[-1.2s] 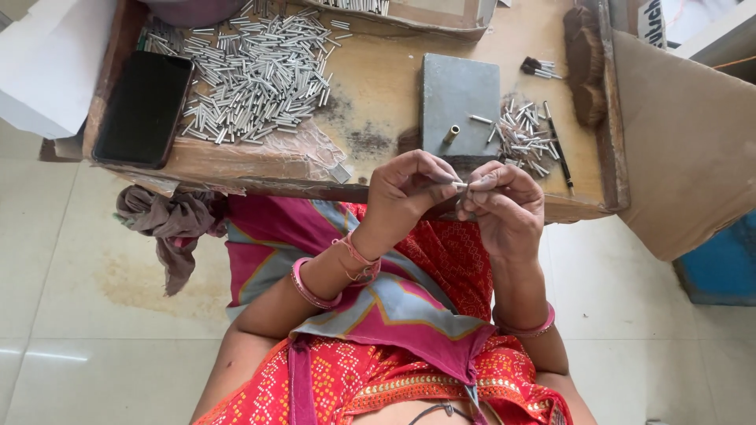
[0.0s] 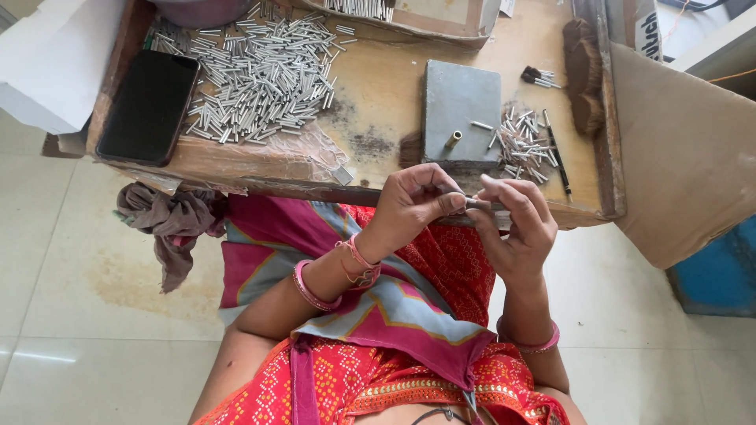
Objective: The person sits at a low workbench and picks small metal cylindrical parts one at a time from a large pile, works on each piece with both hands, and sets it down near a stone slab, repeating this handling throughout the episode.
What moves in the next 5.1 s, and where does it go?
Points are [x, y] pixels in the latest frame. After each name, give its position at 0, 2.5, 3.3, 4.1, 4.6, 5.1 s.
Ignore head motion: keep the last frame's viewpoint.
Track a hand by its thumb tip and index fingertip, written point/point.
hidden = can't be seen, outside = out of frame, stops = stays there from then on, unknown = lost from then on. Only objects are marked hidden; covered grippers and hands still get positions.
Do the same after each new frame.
small silver ferrule: [471, 203] hidden [533, 209] [471, 178] [453, 116] [467, 110]
left hand: [460, 202]/[455, 198] [443, 247]/[433, 241] [409, 136]/[405, 142] [410, 160]/[416, 121] [412, 152]/[416, 116] [391, 96]/[410, 99]
right hand: [474, 202]/[484, 185] [502, 207]/[501, 203] [520, 203]/[530, 200] [478, 180]/[475, 172] [461, 128]/[458, 110] [469, 117]/[466, 111]

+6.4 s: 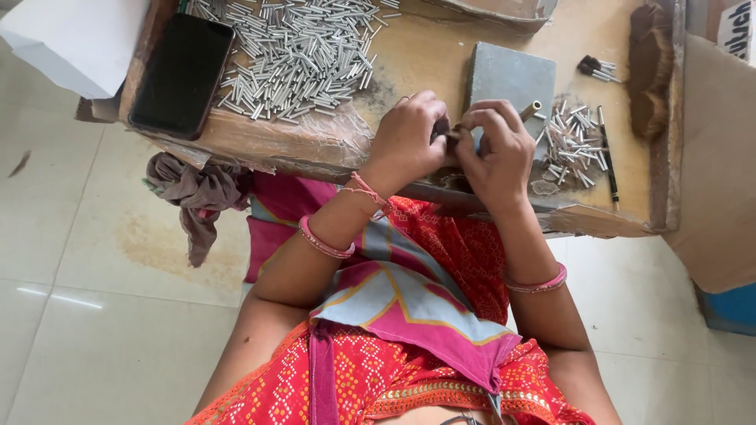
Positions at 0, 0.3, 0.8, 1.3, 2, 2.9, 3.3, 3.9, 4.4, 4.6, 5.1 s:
small silver ferrule: hidden hidden hidden hidden hidden hidden [482, 188] [484, 197] [485, 204] stops
left hand: [439, 135]/[440, 124] [444, 135]/[445, 109] [459, 135]/[473, 124] [466, 182]/[470, 175] [381, 88]/[376, 67] [423, 144]/[432, 134] [477, 191]/[487, 177] [476, 207]/[493, 203] [481, 209]/[465, 202] stops
right hand: [467, 134]/[468, 126] [460, 192]/[460, 185] [463, 188]/[465, 182] [472, 209]/[468, 203] [484, 188]/[488, 182] [490, 184]/[497, 180] [491, 186]/[484, 184] [495, 214]/[492, 200] [504, 209]/[504, 205] stops

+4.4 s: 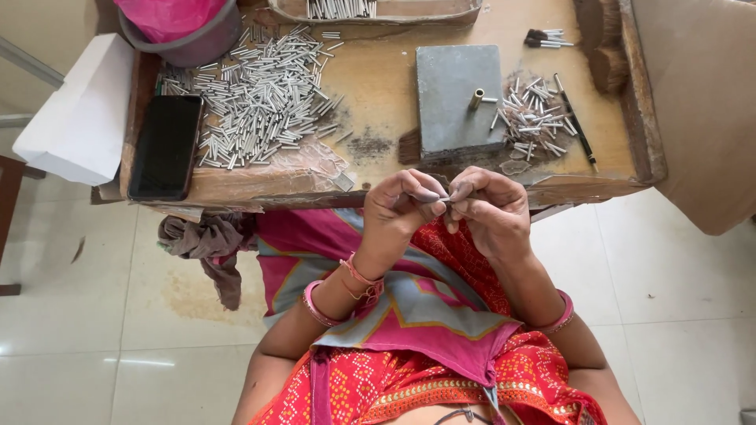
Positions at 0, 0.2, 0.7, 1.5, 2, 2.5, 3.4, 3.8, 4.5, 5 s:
small silver ferrule: [444, 199] [443, 200] [443, 203] [444, 203] [448, 203] [447, 218] [446, 224] [457, 175] hidden hidden
left hand: [442, 205]/[424, 202] [442, 206]/[423, 202] [441, 208]/[422, 204] [439, 208]/[432, 203] [445, 209]/[436, 204] [446, 221]/[434, 218] [447, 233]/[431, 229] [426, 199]/[422, 171] [390, 117]/[399, 112] [402, 156]/[399, 144]
right hand: [465, 200]/[462, 196] [463, 201]/[460, 197] [460, 204]/[455, 198] [456, 206]/[454, 192] [454, 203]/[460, 196] [452, 220]/[460, 213] [457, 231]/[460, 223] [475, 180]/[477, 176] [412, 149]/[407, 139] [412, 153]/[412, 144]

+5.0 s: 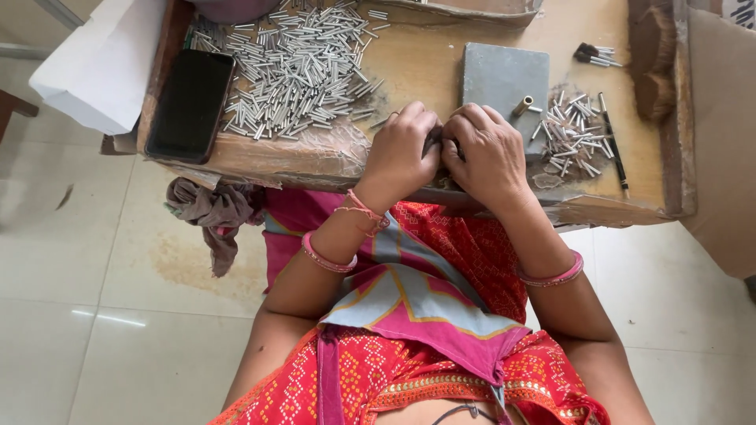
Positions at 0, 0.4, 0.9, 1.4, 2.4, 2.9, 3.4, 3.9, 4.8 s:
small silver ferrule: hidden hidden hidden hidden hidden hidden hidden [442, 140] [470, 174]
tuft of brown bristles: hidden hidden hidden hidden [413, 124] [451, 160] hidden hidden [479, 184]
left hand: [436, 144]/[435, 131] [444, 134]/[437, 124] [447, 100]/[452, 98] [465, 188]/[478, 180] [401, 125]/[398, 120] [446, 164]/[445, 159] [361, 107]/[363, 97] [425, 147]/[437, 133] [472, 204]/[484, 192]
right hand: [447, 142]/[450, 133] [473, 162]/[474, 155] [452, 195]/[449, 185] [483, 188]/[477, 180] [464, 156]/[468, 147] [449, 175]/[457, 161] [469, 172]/[472, 169] [477, 171]/[480, 166] [496, 205]/[492, 188]

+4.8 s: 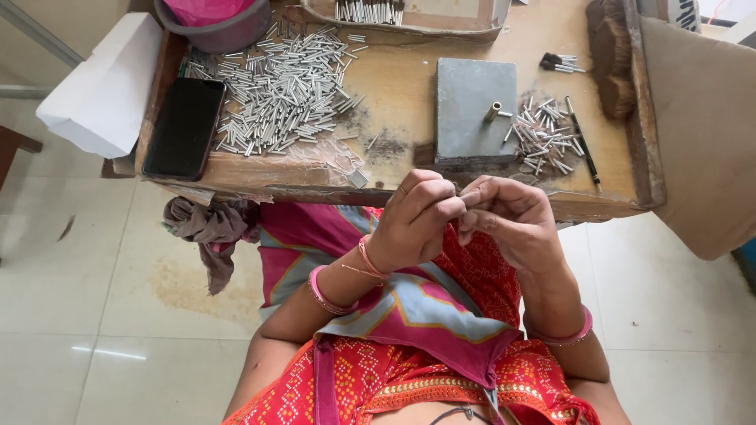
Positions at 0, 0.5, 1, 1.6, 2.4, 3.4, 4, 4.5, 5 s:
small silver ferrule: [451, 187] [467, 204] [464, 202] [476, 204] [472, 215] hidden [479, 211] [476, 203] hidden
tuft of brown bristles: [459, 196] [477, 206] hidden hidden hidden hidden hidden hidden hidden
left hand: [453, 214]/[462, 202] [461, 209]/[453, 205] [460, 208]/[450, 202] [466, 206]/[460, 202] [459, 220]/[455, 219] [463, 217]/[460, 222] [461, 230]/[455, 229] [466, 214]/[459, 194] [448, 145]/[440, 127]
right hand: [477, 214]/[472, 199] [490, 206]/[488, 199] [474, 207]/[476, 198] [480, 210]/[491, 190] [481, 217]/[485, 214] unknown

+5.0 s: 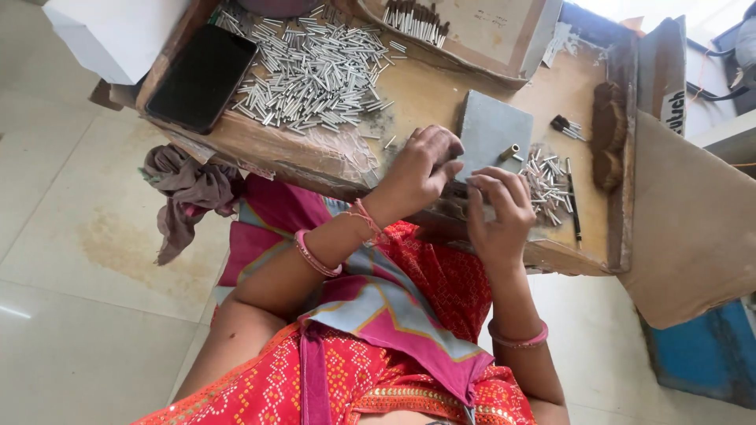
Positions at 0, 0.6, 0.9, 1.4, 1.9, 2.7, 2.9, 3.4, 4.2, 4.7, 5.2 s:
brass tube: [508, 153] [508, 153] [508, 153] [508, 153] [508, 153] [508, 153] [508, 153] [500, 162] [488, 176] [485, 174] [477, 172]
tuft of brown bristles: hidden hidden hidden hidden hidden [480, 224] [485, 220] [495, 218] [503, 175] [495, 172] [487, 169]
left hand: [460, 167]/[456, 148] [430, 158]/[436, 148] [431, 167]/[430, 157] [448, 163]/[441, 148] [442, 181]/[458, 170] [469, 212]/[470, 210] [476, 216]/[479, 213] [507, 159]/[511, 150] [488, 185]/[484, 174] [485, 183]/[481, 168] [481, 178]/[479, 165]
right hand: [475, 184]/[475, 176] [443, 172]/[444, 166] [444, 169]/[446, 161] [440, 211]/[441, 202] [451, 213]/[456, 207] [468, 228]/[486, 211] [488, 222]/[493, 216] [505, 210]/[504, 207] [509, 171]/[507, 166] [501, 186]/[503, 161] [489, 171]/[498, 161]

